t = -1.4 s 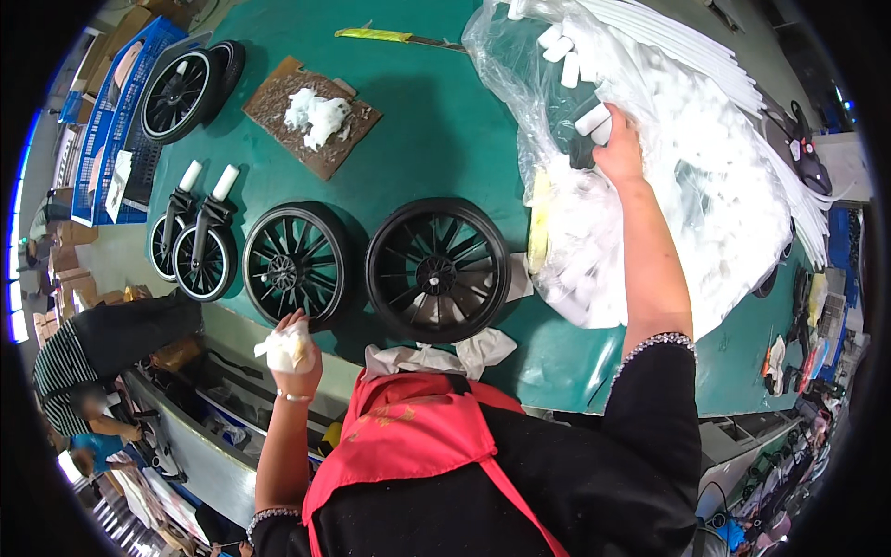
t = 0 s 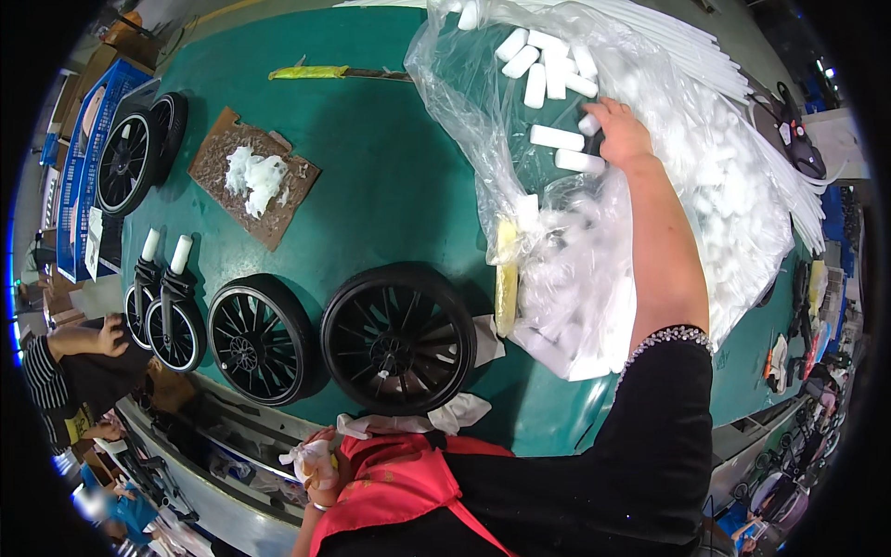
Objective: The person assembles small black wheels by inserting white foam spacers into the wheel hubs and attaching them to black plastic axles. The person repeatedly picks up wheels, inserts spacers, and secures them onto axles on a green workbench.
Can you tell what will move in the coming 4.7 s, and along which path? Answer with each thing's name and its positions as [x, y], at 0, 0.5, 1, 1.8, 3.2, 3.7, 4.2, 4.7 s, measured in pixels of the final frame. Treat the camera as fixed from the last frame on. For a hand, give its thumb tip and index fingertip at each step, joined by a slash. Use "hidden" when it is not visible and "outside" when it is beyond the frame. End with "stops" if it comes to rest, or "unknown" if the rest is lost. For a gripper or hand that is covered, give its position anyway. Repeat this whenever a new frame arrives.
clear plastic bag of foam sleeves: [633, 202] [639, 204] [627, 202] [677, 219] [708, 297] [709, 277] [706, 280] [688, 284]
left hand: [334, 452]/[332, 432] [338, 444]/[335, 428] [341, 442]/[339, 425] [487, 351]/[502, 314] [535, 266]/[549, 245] [527, 192]/[560, 160] [601, 222]/[605, 210] [586, 270]/[605, 239]
right hand: [609, 133]/[590, 108] [670, 133]/[680, 122] [640, 166]/[642, 145] [716, 372]/[737, 351] [792, 382]/[796, 357] [836, 317]/[831, 300] [843, 289]/[838, 260] [671, 447]/[665, 412]

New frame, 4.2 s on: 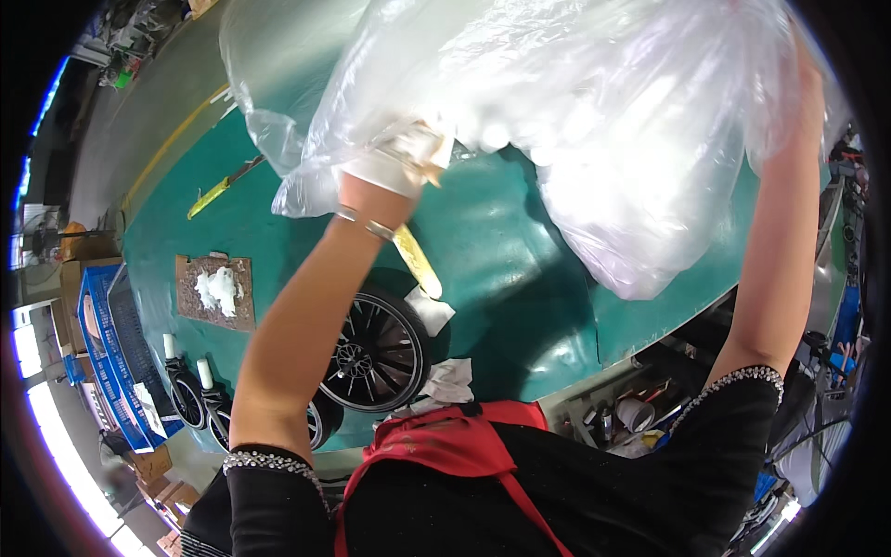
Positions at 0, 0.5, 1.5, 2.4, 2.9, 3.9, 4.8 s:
large black spoked wheel: [322, 419] [322, 419] [322, 419] [322, 419] [322, 419] [322, 419] [288, 447]
large black spoked wheel: [370, 350] [370, 350] [370, 350] [370, 350] [370, 350] [370, 350] [359, 379]
clear plastic bag of foam sleeves: [585, 125] [548, 150] [512, 155] [500, 153] stops
white foam sleeve: hidden hidden [401, 220] [286, 453] [269, 417] [272, 411] [283, 400]
white foam sleeve: hidden [645, 303] [420, 215] [309, 508] [375, 438] [348, 368] [331, 382]
left hand: [433, 156]/[431, 145] [417, 209]/[410, 175] [442, 403]/[447, 377] [305, 468]/[284, 452] [278, 426]/[263, 415] [251, 402]/[246, 395] [275, 437]/[290, 432]
right hand: [735, 2]/outside [671, 320]/[646, 284] [439, 205]/[433, 194] [356, 473]/[364, 464] [403, 414]/[414, 395] [393, 370]/[394, 330] [389, 376]/[400, 352]

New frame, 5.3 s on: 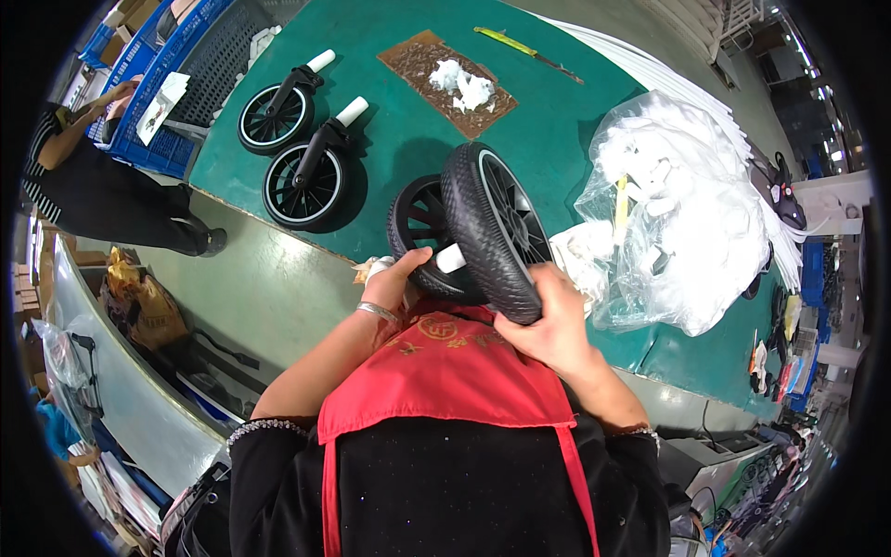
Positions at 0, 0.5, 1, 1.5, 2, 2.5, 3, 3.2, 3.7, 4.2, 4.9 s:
large black spoked wheel: [425, 234] [420, 224] [512, 217] [339, 45] [310, 46] [337, 30] stops
large black spoked wheel: [498, 231] [495, 241] [431, 192] [278, 39] [306, 29] [306, 18] stops
white foam sleeve: [532, 220] [520, 206] [466, 139] [297, 6] [310, 6] outside stops
white cloth: [582, 260] [582, 260] [574, 259] [554, 267] [554, 267] [554, 267] [554, 267] [550, 271] [543, 173] [571, 156] [609, 134]
small caster wheel with fork: [277, 116] [277, 116] [277, 116] [277, 116] [277, 116] [255, 133] [241, 123] stops
small caster wheel with fork: [306, 181] [306, 181] [306, 181] [306, 181] [306, 181] [285, 177] [276, 174] stops
small caster wheel with fork: hidden hidden hidden hidden hidden hidden hidden hidden hidden outside [392, 555]
left hand: [430, 246]/[438, 255] [439, 267]/[445, 260] [393, 209]/[414, 206] [256, 74]/[271, 71] [292, 86]/[283, 85] [230, 145]/[223, 146] [202, 132]/[193, 119] [297, 139]/[292, 107] [541, 151]/[549, 132] [604, 257]/[626, 234] [476, 482]/[497, 494]
right hand: [504, 311]/[519, 277] [457, 326]/[478, 290] [576, 270]/[592, 244] [491, 262]/[493, 250] [399, 251]/[408, 234] [278, 193]/[300, 153] [446, 270]/[472, 235] [535, 294]/[550, 286] [556, 377]/[576, 368] [441, 457]/[450, 461] [373, 537]/[348, 537]

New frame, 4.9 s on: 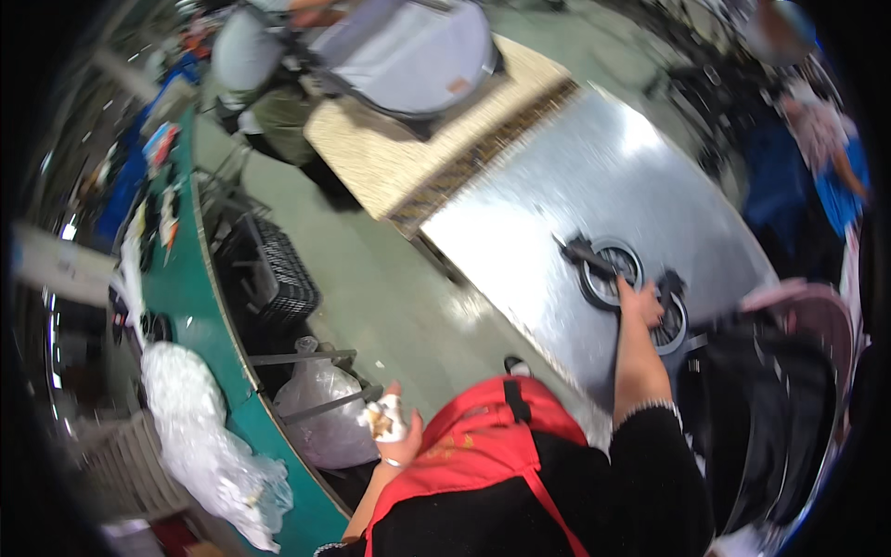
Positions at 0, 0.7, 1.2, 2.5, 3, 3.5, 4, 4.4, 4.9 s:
small caster wheel with fork: [606, 270] [514, 307] [274, 545] outside outside outside outside outside outside
small caster wheel with fork: [665, 315] [550, 285] [230, 525] [291, 532] outside outside outside outside [267, 556]
left hand: [413, 413]/[397, 388] [409, 447]/[398, 437] [323, 533]/[327, 523] outside outside outside outside outside outside
right hand: [619, 280]/[651, 284] [553, 291]/[548, 272] [312, 496]/[291, 498] [331, 518]/[304, 520] [308, 556]/[312, 537] [299, 552]/outside outside [296, 550]/outside [290, 547]/[292, 556]

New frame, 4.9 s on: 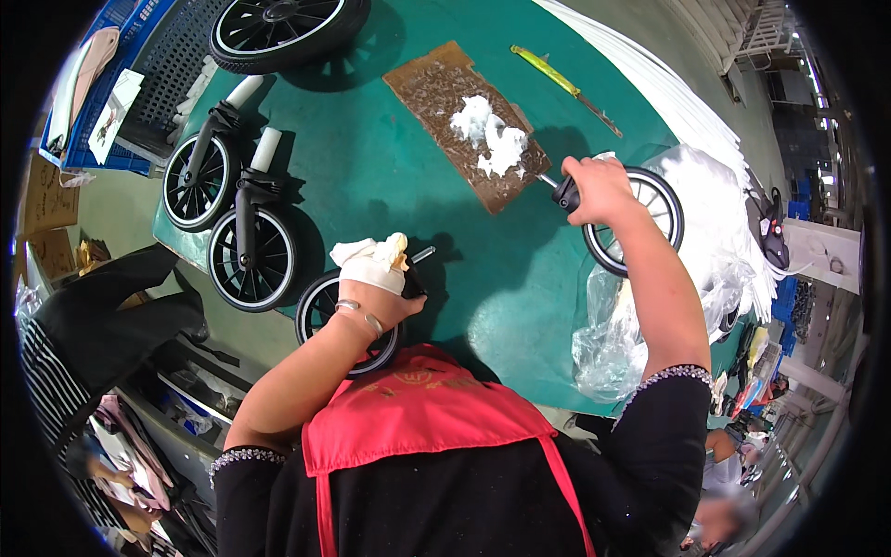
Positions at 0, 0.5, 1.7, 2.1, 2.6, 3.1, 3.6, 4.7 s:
small caster wheel with fork: [351, 317] [343, 313] [360, 382] [360, 385] [344, 378] [375, 401] [409, 450] [375, 503]
small caster wheel with fork: [626, 219] [564, 343] [542, 385] [534, 398] [542, 375] [552, 353] stops
white foam sleeve: hidden hidden hidden hidden hidden hidden [635, 208] [430, 360]
left hand: [420, 295]/[400, 252] [409, 325]/[402, 264] [402, 370]/[419, 331] [398, 372]/[416, 327] [347, 338]/[390, 297] [382, 389]/[406, 321] [428, 444]/[408, 359] [408, 488]/[459, 425]
right hand: [577, 219]/[571, 176] [550, 338]/[548, 269] [501, 380]/[510, 331] [499, 392]/[507, 342] [501, 361]/[513, 327] [628, 244]/[648, 237] [639, 226]/[655, 211] [458, 472]/[452, 467]

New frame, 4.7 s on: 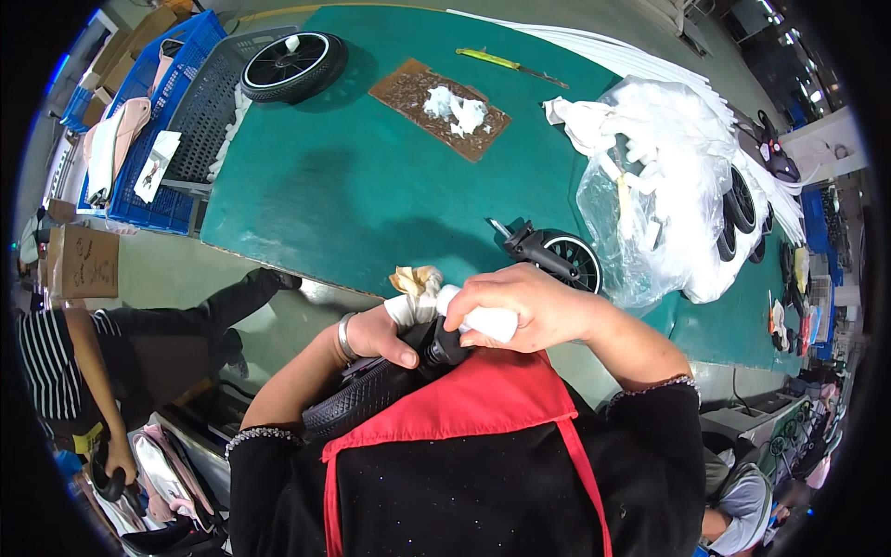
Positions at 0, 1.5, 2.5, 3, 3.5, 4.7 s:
small caster wheel with fork: [379, 386] [281, 217] stops
small caster wheel with fork: [560, 260] [444, 294] [381, 329] [333, 228] stops
white foam sleeve: [450, 299] [336, 157] stops
white foam sleeve: [490, 322] [559, 220] [469, 260] [378, 162] [383, 154] [383, 154]
large black spoked wheel: [741, 199] [741, 199] [741, 199] [741, 199] [741, 199] [791, 199]
large black spoked wheel: [727, 234] [727, 234] [727, 234] [727, 234] [727, 234] [771, 235]
left hand: [417, 370]/[469, 310] [465, 270]/[467, 248] [400, 307]/[434, 286] [353, 205]/[333, 166] [561, 251]/[568, 226] [633, 273]/[621, 233]
right hand: [471, 345]/[457, 324] [564, 210]/[555, 216] [452, 250]/[453, 257] [625, 284]/[624, 278] [737, 230]/[730, 246] [792, 259]/[786, 242]

